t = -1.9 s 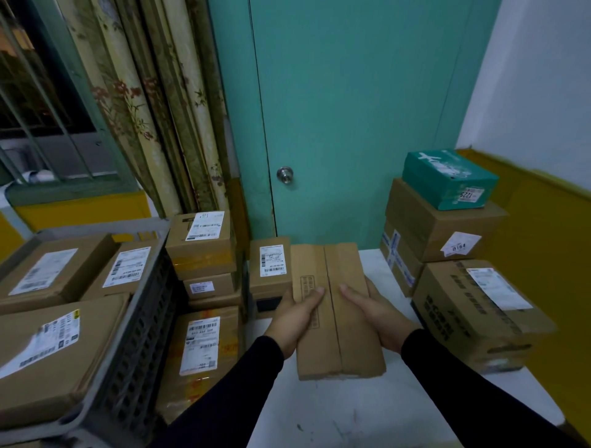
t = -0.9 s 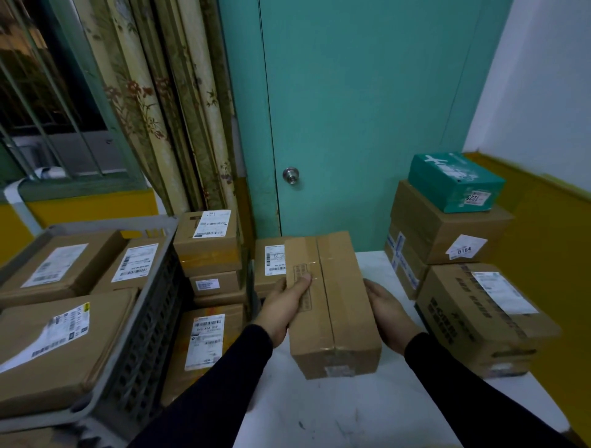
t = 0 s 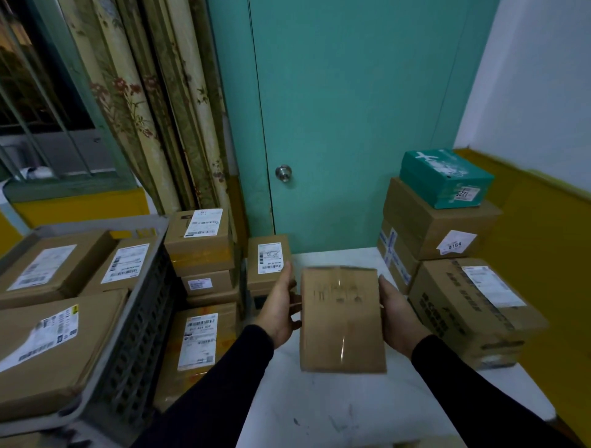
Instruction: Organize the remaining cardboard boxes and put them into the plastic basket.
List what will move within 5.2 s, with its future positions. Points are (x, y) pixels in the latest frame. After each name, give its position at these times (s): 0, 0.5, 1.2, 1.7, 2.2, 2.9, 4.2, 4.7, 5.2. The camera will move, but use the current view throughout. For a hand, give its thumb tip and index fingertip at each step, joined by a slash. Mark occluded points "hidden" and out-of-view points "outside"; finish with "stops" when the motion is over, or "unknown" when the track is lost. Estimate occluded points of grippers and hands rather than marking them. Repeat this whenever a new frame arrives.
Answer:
cardboard box with red stripe: (342, 320) (336, 311) (333, 299) (321, 286) (279, 297) (205, 321) (177, 331) stops
cardboard box with black band and print: (474, 309) (474, 309) (474, 309) (474, 309) (474, 309) (474, 309) (474, 309) (492, 299) (460, 311)
left hand: (289, 259)/(306, 278) (329, 293)/(305, 278) (321, 290)/(308, 278) (284, 259)/(272, 267) (248, 281)/(242, 280) (197, 317)/(184, 298) (422, 280)/(399, 278) (474, 314)/(456, 318) (404, 276)/(417, 291)
right hand: (378, 276)/(351, 284) (353, 280)/(345, 285) (336, 291)/(347, 276) (350, 274)/(347, 276) (314, 271)/(300, 285) (222, 312)/(221, 299) (492, 294)/(491, 299) (522, 312)/(530, 315) (485, 283)/(460, 296)

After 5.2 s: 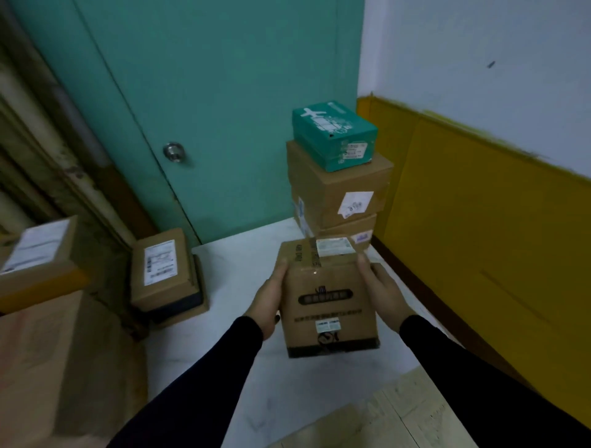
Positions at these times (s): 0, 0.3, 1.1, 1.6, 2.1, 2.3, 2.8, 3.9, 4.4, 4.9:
cardboard box with black band and print: (327, 297) (232, 326) (202, 334) (200, 340) (204, 336) (209, 336) (201, 336) (193, 362) (185, 364) (185, 343)
left hand: (285, 259)/(302, 273) (234, 300)/(222, 294) (210, 318)/(192, 310) (200, 313)/(188, 313) (192, 297)/(207, 301) (207, 322)/(213, 316) (217, 343)/(198, 313) (192, 300)/(185, 298) (189, 301)/(179, 291) (178, 301)/(184, 298)
right hand: (359, 252)/(346, 265) (264, 283)/(267, 272) (225, 312)/(241, 286) (227, 312)/(240, 290) (267, 267)/(244, 280) (250, 305)/(249, 295) (237, 332)/(243, 297) (232, 295)/(240, 282) (232, 294)/(239, 278) (267, 252)/(244, 274)

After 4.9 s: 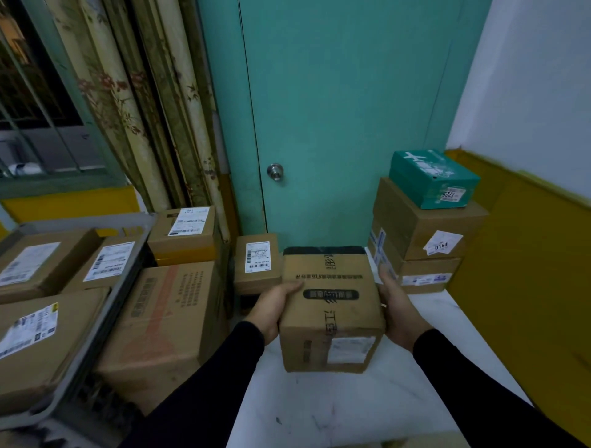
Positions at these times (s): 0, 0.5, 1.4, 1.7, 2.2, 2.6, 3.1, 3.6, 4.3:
cardboard box with black band and print: (331, 309) (332, 302) (334, 302) (332, 299) (329, 284) (325, 284) (324, 302) (322, 311) (314, 278)
left hand: (302, 284)/(305, 284) (323, 293)/(303, 282) (273, 247)/(298, 271) (304, 285)/(304, 281) (321, 295)/(295, 268) (316, 294)/(292, 267) (309, 264)/(286, 269) (307, 272)/(293, 272) (286, 246)/(284, 254)
right hand: (380, 263)/(350, 279) (339, 293)/(349, 280) (385, 262)/(353, 269) (380, 259)/(358, 271) (339, 296)/(353, 272) (335, 293)/(349, 271) (348, 264)/(356, 262) (338, 276)/(346, 265) (363, 249)/(364, 250)

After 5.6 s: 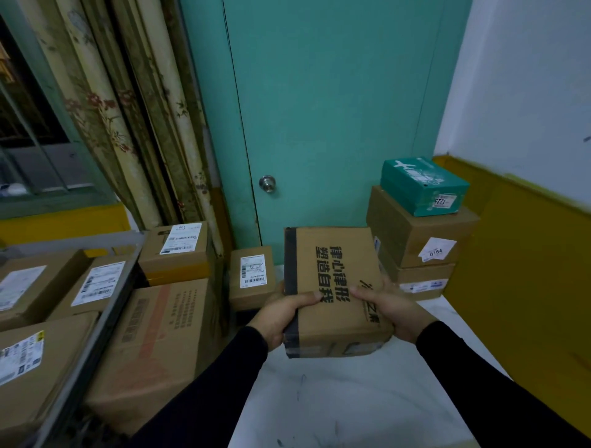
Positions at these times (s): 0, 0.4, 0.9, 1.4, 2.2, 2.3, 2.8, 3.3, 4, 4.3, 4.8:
cardboard box with black band and print: (335, 291) (326, 293) (328, 304) (327, 313) (332, 309) (333, 296) (332, 302) (327, 300) (325, 319) stops
left hand: (323, 298)/(312, 288) (314, 302)/(306, 290) (300, 271)/(302, 280) (305, 272)/(305, 286) (271, 247)/(291, 270) (269, 246)/(286, 274) (315, 298)/(304, 286) (315, 308)/(294, 281) (308, 267)/(294, 280) (309, 271)/(302, 268) (308, 272)/(302, 270)
right hand: (345, 289)/(353, 269) (335, 293)/(343, 274) (351, 268)/(352, 270) (345, 270)/(346, 269) (398, 246)/(366, 257) (398, 249)/(366, 263) (351, 290)/(345, 286) (339, 308)/(344, 285) (354, 276)/(339, 282) (344, 275)/(343, 270) (343, 275)/(344, 269)

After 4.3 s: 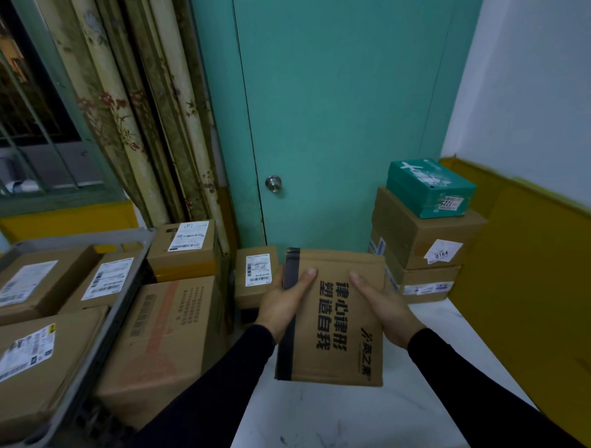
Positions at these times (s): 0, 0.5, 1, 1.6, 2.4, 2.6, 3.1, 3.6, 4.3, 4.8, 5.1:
cardboard box with black band and print: (332, 316) (332, 313) (321, 302) (315, 278) (274, 298) (275, 323) (258, 326) (244, 323) (339, 252) stops
left hand: (315, 270)/(309, 267) (315, 271)/(308, 269) (284, 249)/(304, 266) (302, 244)/(305, 239) (264, 277)/(253, 277) (274, 300)/(260, 302) (253, 335)/(240, 320) (277, 341)/(269, 332) (309, 259)/(301, 254) (398, 192)/(388, 198) (421, 182)/(412, 188)
right hand: (351, 274)/(349, 270) (349, 275)/(350, 269) (402, 260)/(362, 265) (386, 262)/(350, 277) (326, 278)/(306, 289) (333, 286)/(309, 304) (302, 324)/(297, 324) (294, 324)/(288, 324) (396, 278)/(390, 287) (494, 177)/(487, 188) (469, 179)/(465, 186)

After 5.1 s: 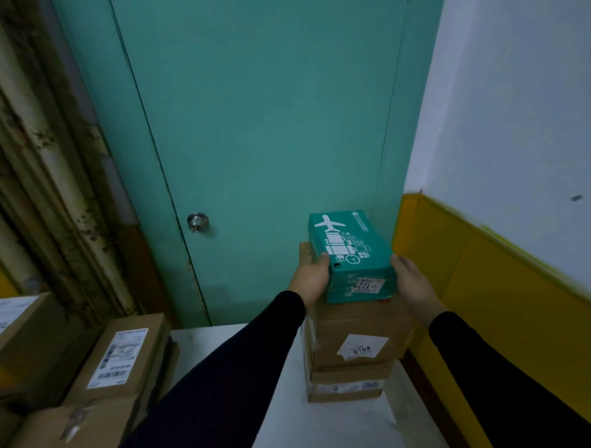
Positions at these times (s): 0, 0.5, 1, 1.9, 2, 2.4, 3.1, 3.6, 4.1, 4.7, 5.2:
teal box with airplane graphic: (351, 255) (321, 251) (214, 313) (214, 383) (212, 386) (213, 382) (211, 368) (208, 374) (220, 386) (215, 385) (202, 391)
left hand: (327, 253)/(324, 256) (282, 245)/(300, 248) (173, 305)/(163, 274) (184, 400)/(176, 366) (184, 399)/(168, 364) (166, 384)/(184, 381) (178, 402)/(170, 360) (168, 366)/(167, 356) (182, 376)/(168, 354) (178, 357)/(164, 349) (170, 356)/(176, 337)
right hand: (393, 253)/(395, 255) (345, 239)/(354, 227) (205, 300)/(225, 289) (200, 402)/(226, 361) (203, 393)/(225, 361) (232, 365)/(223, 350) (195, 396)/(219, 343) (191, 409)/(225, 346) (214, 353)/(247, 341) (210, 357)/(243, 336) (210, 347)/(228, 333)

